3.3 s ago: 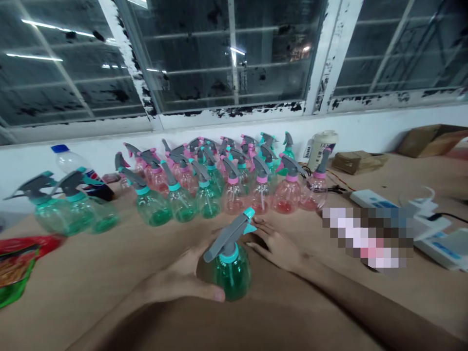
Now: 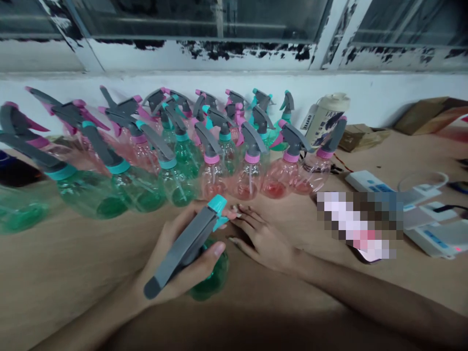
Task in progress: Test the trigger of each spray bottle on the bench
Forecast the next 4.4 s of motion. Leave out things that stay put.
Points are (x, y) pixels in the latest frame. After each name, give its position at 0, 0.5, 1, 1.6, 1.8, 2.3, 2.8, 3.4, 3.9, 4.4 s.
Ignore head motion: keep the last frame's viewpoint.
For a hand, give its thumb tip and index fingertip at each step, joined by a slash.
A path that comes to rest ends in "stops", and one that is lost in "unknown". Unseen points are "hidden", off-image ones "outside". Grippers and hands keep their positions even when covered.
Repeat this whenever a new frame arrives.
green spray bottle with grey trigger head: hidden hidden (202, 264) (191, 263) (187, 256) (181, 257) (181, 255) (179, 255) (180, 255) (177, 260)

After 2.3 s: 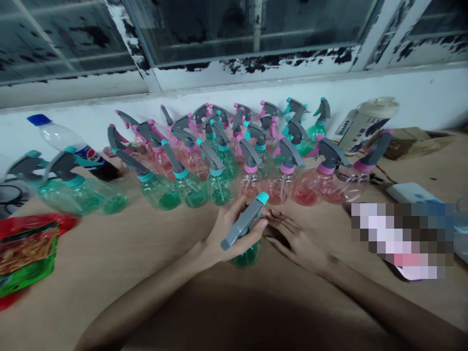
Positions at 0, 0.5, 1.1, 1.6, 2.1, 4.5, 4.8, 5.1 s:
green spray bottle with grey trigger head: (244, 243) (243, 242) (242, 243) (244, 242) (243, 245) (118, 193) stops
left hand: (264, 223)/(264, 216) (261, 227)/(262, 210) (261, 228)/(260, 218) (261, 230)/(261, 211) (261, 229)/(265, 223) (117, 193)/(89, 180) (123, 208)/(105, 201) (155, 179)/(146, 175)

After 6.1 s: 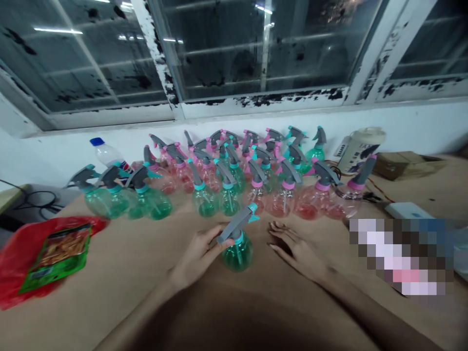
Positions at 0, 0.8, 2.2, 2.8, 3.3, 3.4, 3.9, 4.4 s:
green spray bottle with grey trigger head: (236, 247) (241, 245) (244, 246) stops
left hand: (232, 241)/(235, 236) (258, 241)/(267, 220) (260, 231)/(264, 218) (261, 231)/(265, 216) (260, 229)/(261, 218) (261, 229)/(261, 222) (261, 230)/(264, 215) (260, 229)/(268, 217)

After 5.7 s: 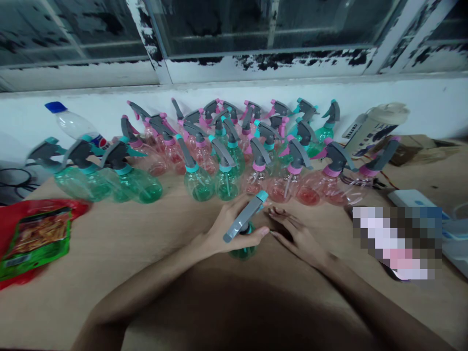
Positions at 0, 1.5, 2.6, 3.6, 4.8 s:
green spray bottle with grey trigger head: (243, 237) (189, 221) (165, 178) stops
green spray bottle with grey trigger head: (197, 179) (197, 179) (197, 179) (190, 202) (233, 232)
left hand: (266, 231)/(272, 210) (183, 218)/(176, 207) (156, 182)/(128, 167) (195, 196)/(168, 167) (248, 222)/(250, 206)

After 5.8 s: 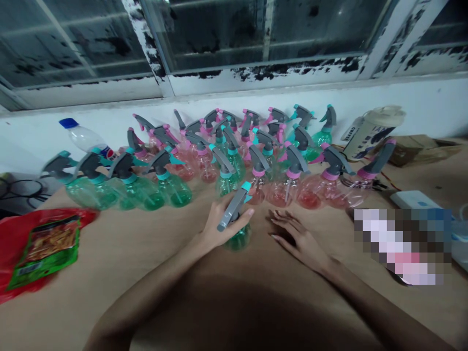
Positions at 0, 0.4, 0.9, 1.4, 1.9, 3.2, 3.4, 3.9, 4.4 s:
left hand: (252, 209)/(254, 197) (251, 210)/(254, 196) (252, 209)/(249, 207) unknown

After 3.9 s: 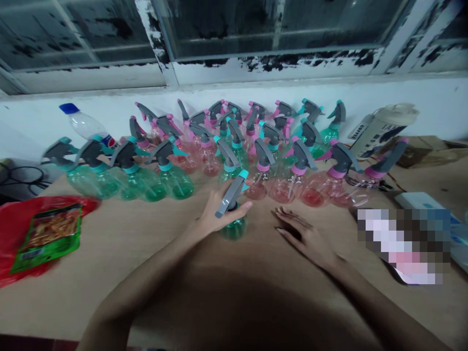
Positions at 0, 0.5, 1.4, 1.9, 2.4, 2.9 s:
green spray bottle with grey trigger head: (233, 216) (231, 221) (230, 229) (194, 194) (201, 180) (201, 178)
left hand: (250, 204)/(251, 186) (249, 206)/(247, 201) (238, 228)/(232, 206) (193, 189)/(187, 177) (201, 173)/(197, 166) (190, 190)/(184, 174)
right hand: (282, 231)/(275, 213) (282, 231)/(275, 213) (283, 232)/(275, 216) (282, 232)/(275, 217) (282, 232)/(274, 218) (245, 199)/(248, 181)

